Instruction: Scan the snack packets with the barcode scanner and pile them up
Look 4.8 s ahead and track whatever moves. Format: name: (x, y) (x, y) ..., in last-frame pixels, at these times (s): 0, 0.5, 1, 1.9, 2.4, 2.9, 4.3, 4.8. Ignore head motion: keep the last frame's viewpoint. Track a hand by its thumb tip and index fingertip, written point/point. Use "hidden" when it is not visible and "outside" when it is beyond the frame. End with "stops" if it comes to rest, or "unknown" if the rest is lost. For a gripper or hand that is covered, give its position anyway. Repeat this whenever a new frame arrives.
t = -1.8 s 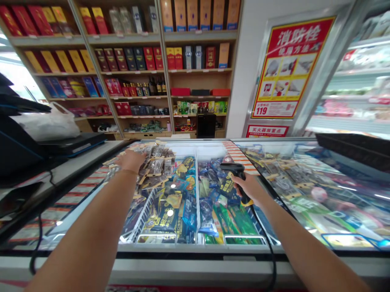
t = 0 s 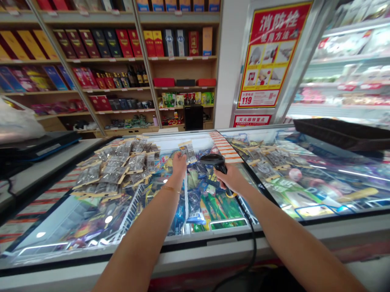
black and yellow barcode scanner: (217, 164) (273, 159) (309, 157) (214, 161) (216, 160) (213, 163) (250, 161) (311, 157)
clear snack packet with tan edges: (188, 152) (221, 150) hidden hidden hidden hidden hidden hidden
clear snack packet with tan edges: hidden hidden hidden hidden (152, 147) (184, 157) (201, 156) (255, 140)
left hand: (185, 155)/(184, 153) (224, 145)/(223, 147) (251, 140)/(246, 140) (146, 169)/(131, 162) (153, 148)/(150, 147) (185, 158)/(181, 156) (202, 155)/(199, 155) (264, 140)/(259, 140)
right hand: (213, 172)/(217, 173) (266, 165)/(272, 168) (297, 163)/(304, 166) (208, 168)/(213, 169) (210, 167)/(215, 168) (208, 171)/(214, 173) (243, 168)/(250, 171) (300, 162)/(308, 166)

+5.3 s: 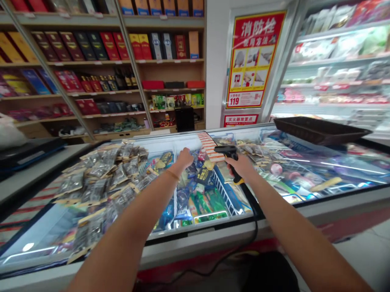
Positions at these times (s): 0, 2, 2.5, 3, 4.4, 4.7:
black and yellow barcode scanner: (229, 153) (206, 164) (238, 157) (268, 153) (208, 161) (207, 161)
clear snack packet with tan edges: hidden (182, 156) (201, 154) hidden hidden hidden
clear snack packet with tan edges: (122, 200) (122, 200) (122, 200) (122, 200) (187, 171) (178, 156)
left hand: (189, 147)/(187, 146) (183, 157)/(182, 155) (203, 154)/(197, 151) unknown
right hand: (223, 160)/(229, 162) (203, 172)/(208, 175) (232, 163)/(237, 166) (258, 159)/(265, 162) (201, 168)/(207, 169) (201, 168)/(206, 170)

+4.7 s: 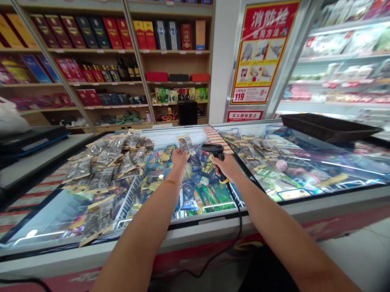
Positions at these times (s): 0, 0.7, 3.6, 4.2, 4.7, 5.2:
black and yellow barcode scanner: (216, 152) (209, 155) (213, 152) (211, 152) (208, 154) (213, 150)
clear snack packet with tan edges: (97, 221) (97, 221) (165, 163) (183, 146) stops
left hand: (188, 151)/(184, 150) (185, 152)/(179, 150) (167, 161)/(163, 156) (185, 151)/(182, 145) (184, 150)/(179, 147) (181, 149)/(177, 146)

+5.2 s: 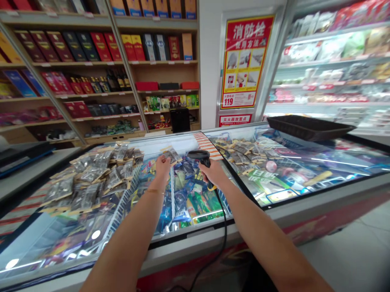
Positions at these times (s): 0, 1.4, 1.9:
black and yellow barcode scanner: (202, 158) (218, 144) (200, 156)
left hand: (171, 158)/(167, 155) (178, 150)/(173, 146) (134, 150)/(119, 144)
right hand: (197, 166)/(201, 167) (213, 152)/(217, 153) (194, 162)/(199, 163)

